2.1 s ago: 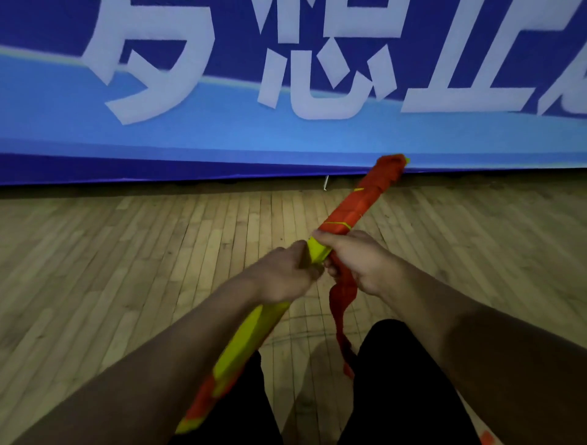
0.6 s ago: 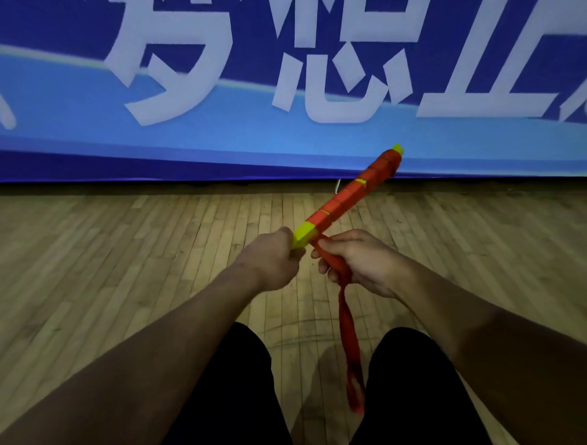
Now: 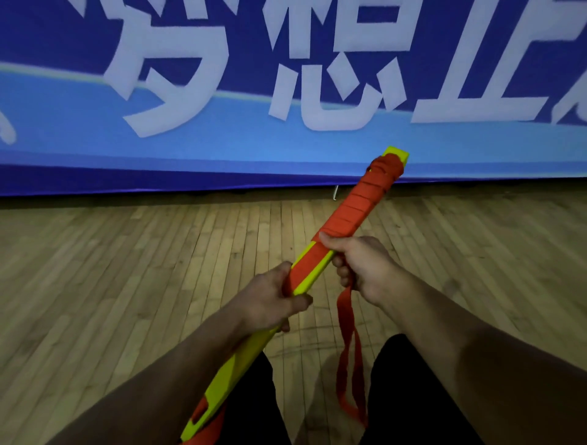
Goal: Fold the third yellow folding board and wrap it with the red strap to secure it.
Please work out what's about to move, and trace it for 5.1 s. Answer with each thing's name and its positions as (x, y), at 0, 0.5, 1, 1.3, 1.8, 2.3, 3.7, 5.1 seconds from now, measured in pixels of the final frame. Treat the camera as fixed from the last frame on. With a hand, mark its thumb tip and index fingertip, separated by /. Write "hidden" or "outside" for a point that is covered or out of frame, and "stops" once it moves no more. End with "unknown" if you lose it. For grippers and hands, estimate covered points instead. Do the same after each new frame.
yellow folding board with red strap: (303, 273) (301, 264) (310, 261) (303, 276) (285, 264) (293, 271) (295, 277) (305, 276)
left hand: (314, 298)/(306, 278) (312, 266)/(313, 272) (314, 262)/(302, 237) (326, 272)/(320, 269) (290, 269)/(281, 252) (305, 284)/(283, 264) (283, 308)/(284, 251) (311, 279)/(300, 262)
right hand: (317, 236)/(326, 249) (335, 218)/(330, 253) (318, 235)/(319, 254) (324, 243)/(326, 256) (325, 232)/(317, 268) (309, 244)/(315, 263) (297, 255)/(302, 273) (306, 263)/(305, 278)

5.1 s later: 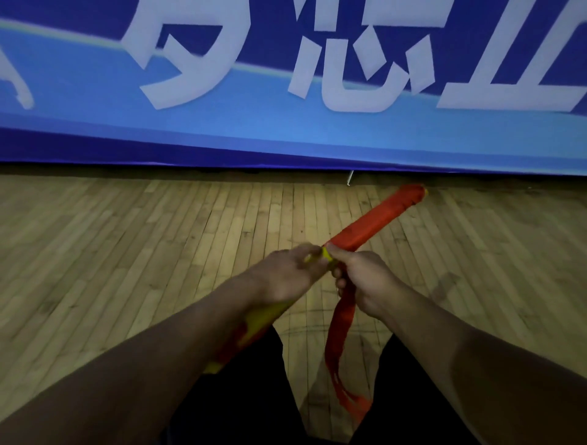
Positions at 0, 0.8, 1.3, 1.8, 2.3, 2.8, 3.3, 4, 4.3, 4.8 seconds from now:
yellow folding board with red strap: (323, 257) (332, 248) (335, 224) (339, 241) (331, 240) (291, 225) (298, 258) (292, 273) (286, 278) (278, 283)
left hand: (330, 259)/(318, 242) (305, 278)/(316, 230) (328, 254)/(335, 264) (326, 255)/(336, 241) (314, 261)/(316, 219) (307, 241)/(301, 210) (311, 245)/(324, 252) (314, 283)/(302, 233) (309, 268)/(304, 241) (295, 274)/(309, 247)
right hand: (325, 244)/(323, 259) (326, 231)/(326, 250) (330, 215)/(328, 239) (333, 220)/(331, 252) (335, 234)/(331, 248) (313, 217)/(317, 230) (327, 222)/(317, 234) (334, 255)/(330, 263) (339, 235)/(335, 247) (330, 250)/(331, 258)

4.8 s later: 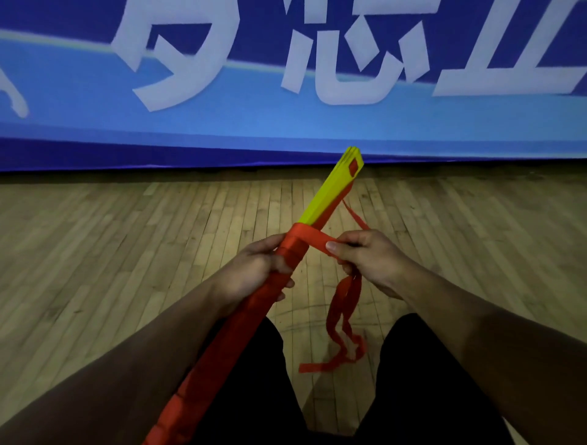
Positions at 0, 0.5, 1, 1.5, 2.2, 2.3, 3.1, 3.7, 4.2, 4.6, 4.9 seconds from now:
yellow folding board with red strap: (273, 280) (279, 295) (280, 289) (280, 297) (285, 303) (283, 301) (286, 297) (287, 298) (288, 298) (283, 298) (279, 297)
left hand: (290, 270)/(303, 242) (328, 279)/(313, 268) (304, 268)/(307, 259) (311, 300)/(296, 271) (321, 314)/(299, 252) (305, 295)/(297, 250) (312, 292)/(304, 263) (306, 297)/(302, 240) (319, 286)/(320, 278) (311, 290)/(311, 265) (323, 273)/(321, 268)
right hand: (324, 245)/(326, 252) (314, 246)/(315, 258) (331, 247)/(326, 252) (315, 245)/(316, 258) (319, 247)/(317, 259) (319, 246)/(317, 257) (326, 249)/(329, 258) (331, 238)/(330, 250) (341, 244)/(343, 251) (337, 243)/(335, 251) (340, 242)/(345, 251)

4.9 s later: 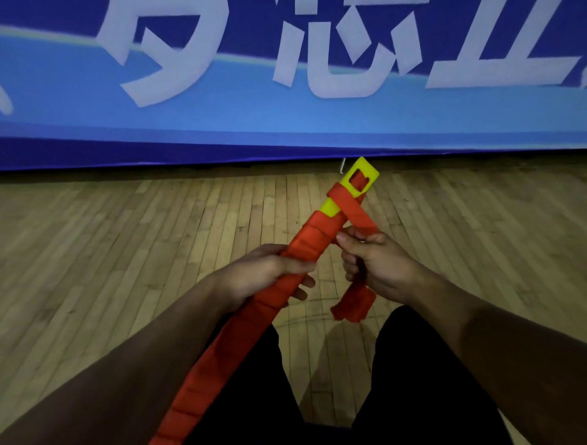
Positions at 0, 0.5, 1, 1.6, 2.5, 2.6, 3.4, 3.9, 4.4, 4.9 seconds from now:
yellow folding board with red strap: (273, 292) (261, 289) (273, 294) (269, 293) (275, 298) (272, 304) (260, 284) (257, 288) (267, 302) (249, 291)
left hand: (316, 266)/(315, 262) (297, 276)/(293, 213) (315, 283)/(304, 248) (337, 255)/(306, 245) (321, 288)/(306, 249) (302, 283)/(299, 254) (292, 276)/(306, 257) (309, 268)/(298, 247) (326, 260)/(310, 256) (300, 251)/(287, 236)
right hand: (334, 236)/(338, 244) (324, 226)/(327, 227) (313, 224)/(326, 240) (309, 214)/(316, 248) (310, 222)/(318, 240) (309, 235)/(313, 246) (323, 246)/(312, 240) (332, 223)/(324, 228) (310, 217)/(312, 240) (320, 227)/(310, 242)

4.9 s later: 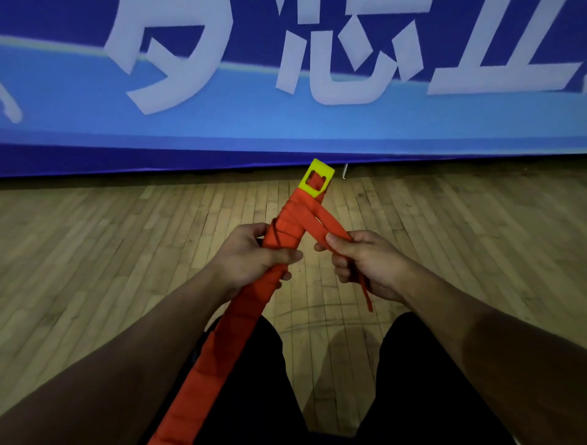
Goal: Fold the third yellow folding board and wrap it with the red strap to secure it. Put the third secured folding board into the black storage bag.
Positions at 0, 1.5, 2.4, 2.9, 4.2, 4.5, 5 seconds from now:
yellow folding board with red strap: (252, 298) (262, 302) (240, 308) (190, 319) (144, 413) (153, 412) (154, 423)
left hand: (303, 258)/(290, 243) (324, 281)/(288, 247) (278, 290)/(273, 259) (182, 279)/(195, 283) outside outside outside
right hand: (324, 234)/(313, 249) (309, 235)/(317, 256) (262, 207)/(256, 231) (186, 217)/(197, 248) (137, 349)/(146, 363) (145, 347)/(156, 359) (144, 354)/(156, 365)

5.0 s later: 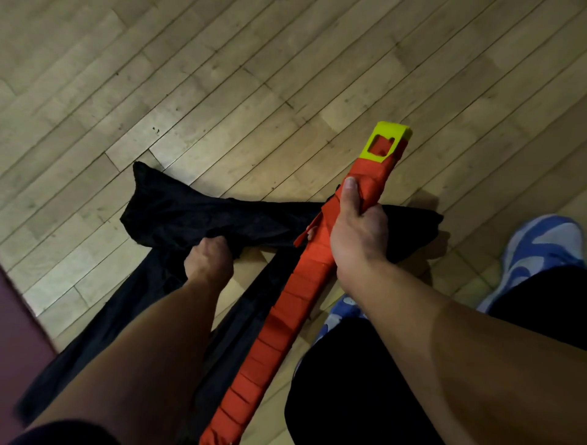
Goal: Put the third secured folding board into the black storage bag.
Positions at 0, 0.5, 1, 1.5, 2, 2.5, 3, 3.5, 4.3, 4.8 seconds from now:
yellow folding board with red strap: (305, 284) (329, 260) hidden hidden hidden hidden hidden outside outside outside
black drawstring storage bag: (237, 335) (249, 292) hidden hidden hidden hidden hidden hidden hidden hidden
left hand: (212, 255)/(218, 252) (349, 110)/(335, 110) unknown
right hand: (355, 178)/(349, 200) (409, 53)/(360, 134) unknown

